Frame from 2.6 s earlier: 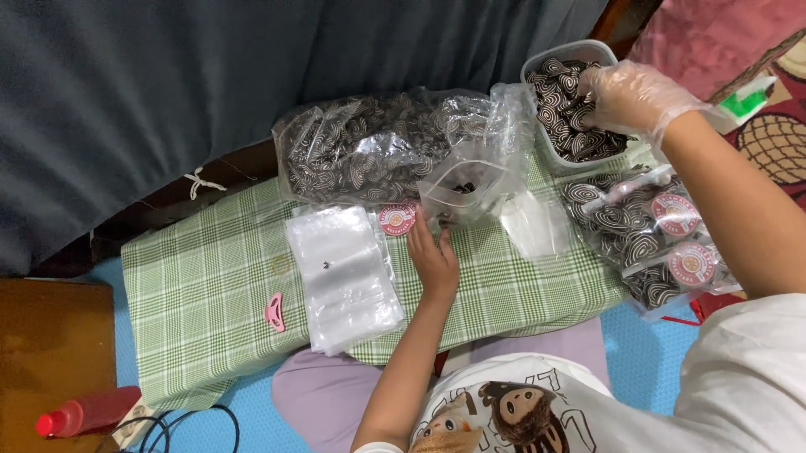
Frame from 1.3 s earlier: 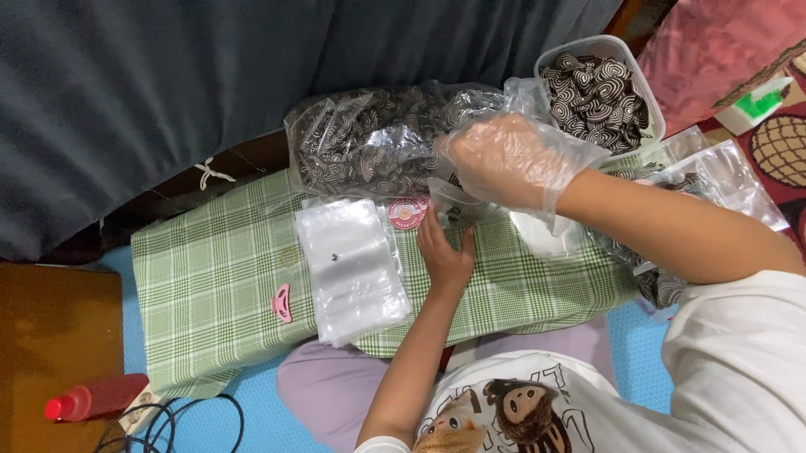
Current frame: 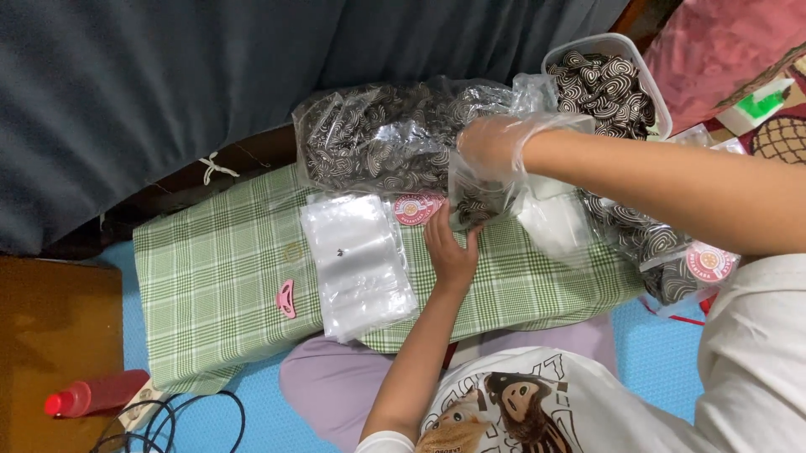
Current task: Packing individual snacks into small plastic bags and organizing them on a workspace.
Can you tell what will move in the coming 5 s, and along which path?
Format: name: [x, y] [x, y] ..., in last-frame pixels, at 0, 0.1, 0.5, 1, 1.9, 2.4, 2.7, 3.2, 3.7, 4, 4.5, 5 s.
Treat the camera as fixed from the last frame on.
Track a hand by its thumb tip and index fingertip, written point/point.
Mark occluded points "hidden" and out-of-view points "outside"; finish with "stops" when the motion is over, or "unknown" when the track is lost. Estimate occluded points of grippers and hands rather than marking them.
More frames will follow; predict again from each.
brown spiral cracker: hidden hidden hidden hidden [616, 82] [612, 51] [498, 139] [481, 167] hidden hidden hidden hidden
left hand: [478, 226]/[446, 200] [478, 225]/[447, 201] [479, 227]/[446, 203] [483, 229]/[443, 201] [474, 234]/[454, 210] [470, 233]/[454, 213] [469, 234]/[454, 211] [471, 229]/[459, 211] [488, 234]/[458, 205] [493, 236]/[469, 206] [482, 233]/[462, 214] [479, 230]/[457, 210]
right hand: [450, 171]/[448, 179] [452, 175]/[452, 183] [497, 173]/[478, 191] [488, 191]/[492, 193] [628, 87]/[620, 75] [642, 47]/[623, 30] [516, 123]/[515, 128] [498, 158]/[498, 160] [493, 178]/[506, 182] [495, 178]/[499, 181] [563, 105]/[559, 114] [551, 119]/[561, 91]

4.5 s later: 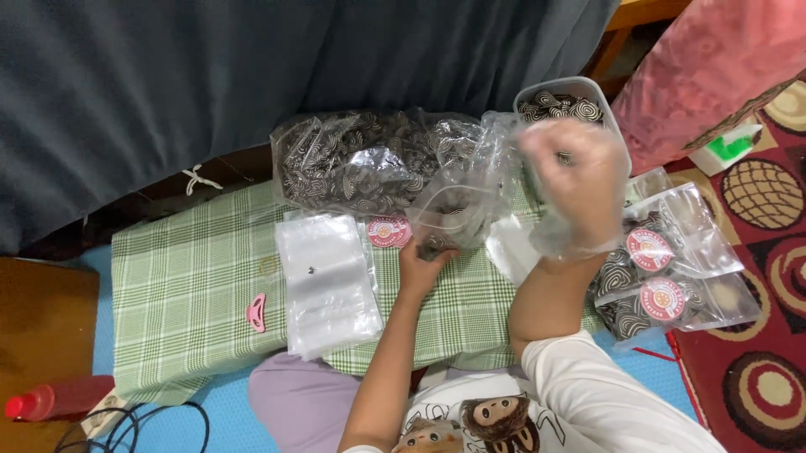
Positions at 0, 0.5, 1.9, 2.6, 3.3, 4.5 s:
brown spiral cracker: hidden [536, 135] [458, 192] hidden hidden hidden
brown spiral cracker: hidden hidden hidden hidden [539, 136] [485, 171]
left hand: [459, 255]/[440, 236] [455, 253]/[436, 232] [453, 250]/[426, 225] stops
right hand: [523, 144]/[520, 152] [523, 152]/[533, 127] [468, 178]/[460, 179] [548, 119]/[534, 115] [553, 139]/[538, 129] [486, 169]/[489, 162]

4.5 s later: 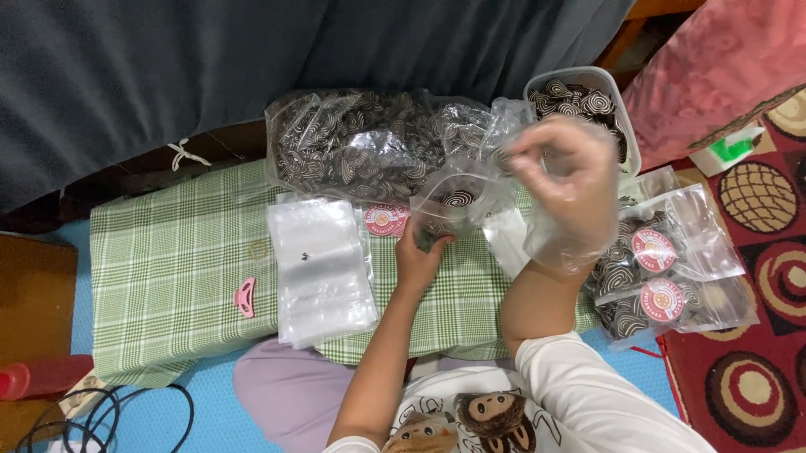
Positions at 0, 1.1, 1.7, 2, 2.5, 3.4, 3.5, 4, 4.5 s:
brown spiral cracker: [505, 160] [467, 201] hidden hidden hidden hidden hidden hidden hidden
brown spiral cracker: hidden hidden hidden [550, 119] [590, 107] [469, 198] hidden hidden hidden
right hand: [507, 157]/[510, 150] [574, 122]/[572, 106] [560, 128]/[541, 119] [565, 127]/[546, 120] [580, 114]/[578, 88] [514, 165]/[494, 150] [546, 135]/[541, 118] [577, 146]/[582, 123] [558, 151]/[551, 136]

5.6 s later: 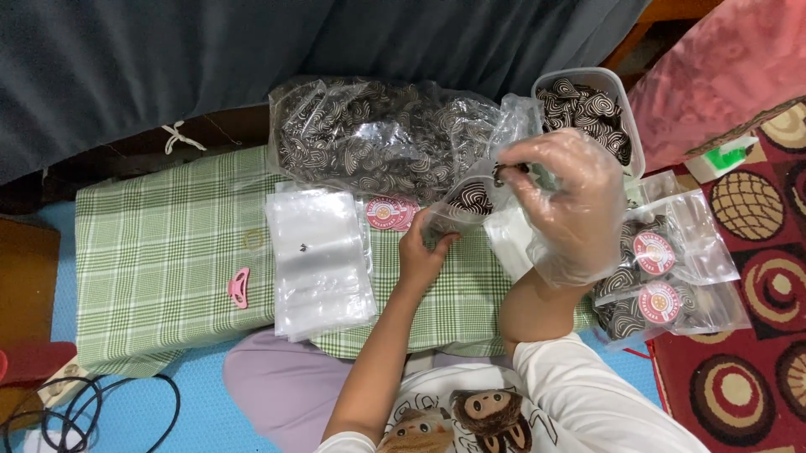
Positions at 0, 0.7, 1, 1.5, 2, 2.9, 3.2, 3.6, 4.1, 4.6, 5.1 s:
brown spiral cracker: [500, 174] [490, 180] [478, 193] hidden hidden hidden hidden hidden hidden hidden hidden
brown spiral cracker: hidden hidden hidden hidden hidden [558, 136] [566, 132] [622, 121] [640, 126] [489, 190] [480, 203]
right hand: [500, 181]/[503, 157] [486, 191]/[473, 165] [496, 192]/[482, 164] [476, 193]/[475, 165] [622, 133]/[631, 114] [558, 151]/[554, 132] [579, 144]/[559, 131] [610, 122]/[601, 111] [606, 119]/[622, 113] [503, 180]/[494, 195] [516, 181]/[491, 188]

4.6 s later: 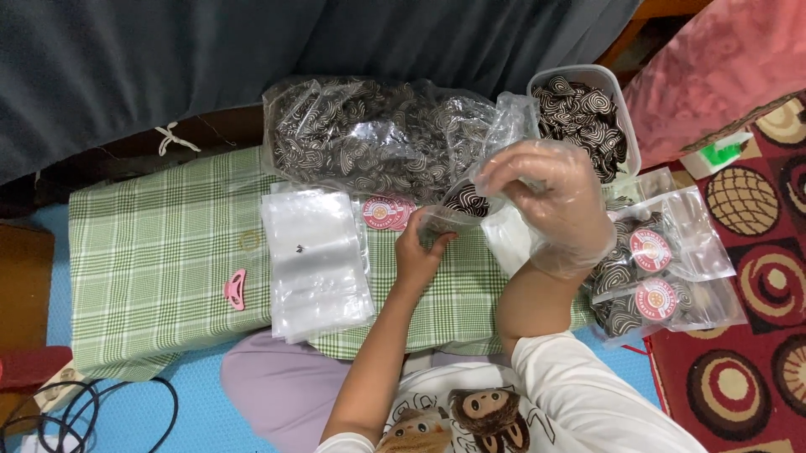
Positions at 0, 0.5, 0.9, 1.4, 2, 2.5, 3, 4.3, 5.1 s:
small clear zip bag: [460, 201] [463, 203] [466, 204] [463, 202] [469, 201] [469, 201] [470, 202] [459, 204] [442, 212]
brown spiral cracker: hidden hidden hidden hidden hidden [565, 130] [573, 121] [478, 195] hidden
right hand: [500, 178]/[491, 194] [513, 179]/[488, 187] [508, 181]/[485, 180] [501, 174]/[478, 177] [631, 115]/[648, 99] [557, 145]/[567, 120] [575, 141]/[573, 117] [498, 179]/[474, 178] [466, 211]/[483, 221]

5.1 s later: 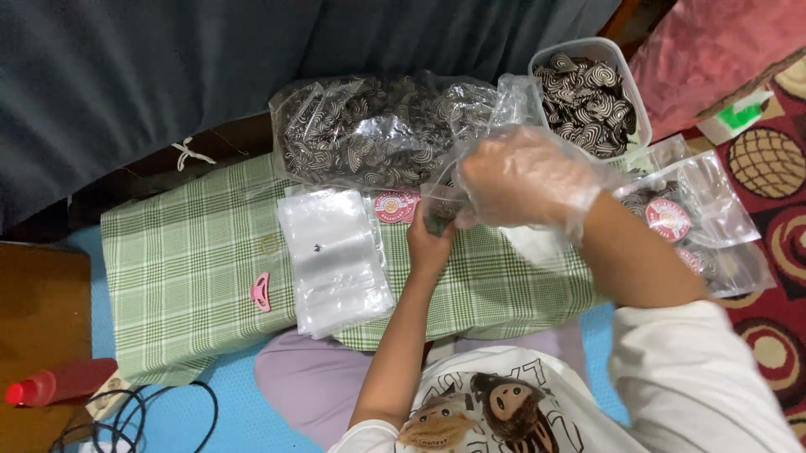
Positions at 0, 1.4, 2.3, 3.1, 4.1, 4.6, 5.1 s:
small clear zip bag: [445, 199] [440, 210] [440, 208] [459, 189] [460, 199] [451, 207] [459, 196]
right hand: [465, 194]/[483, 202] [454, 222]/[469, 213] [458, 230]/[507, 209] [441, 167]/[472, 173] [454, 193]/[475, 194] [453, 200]/[464, 207] [475, 164]/[452, 152]

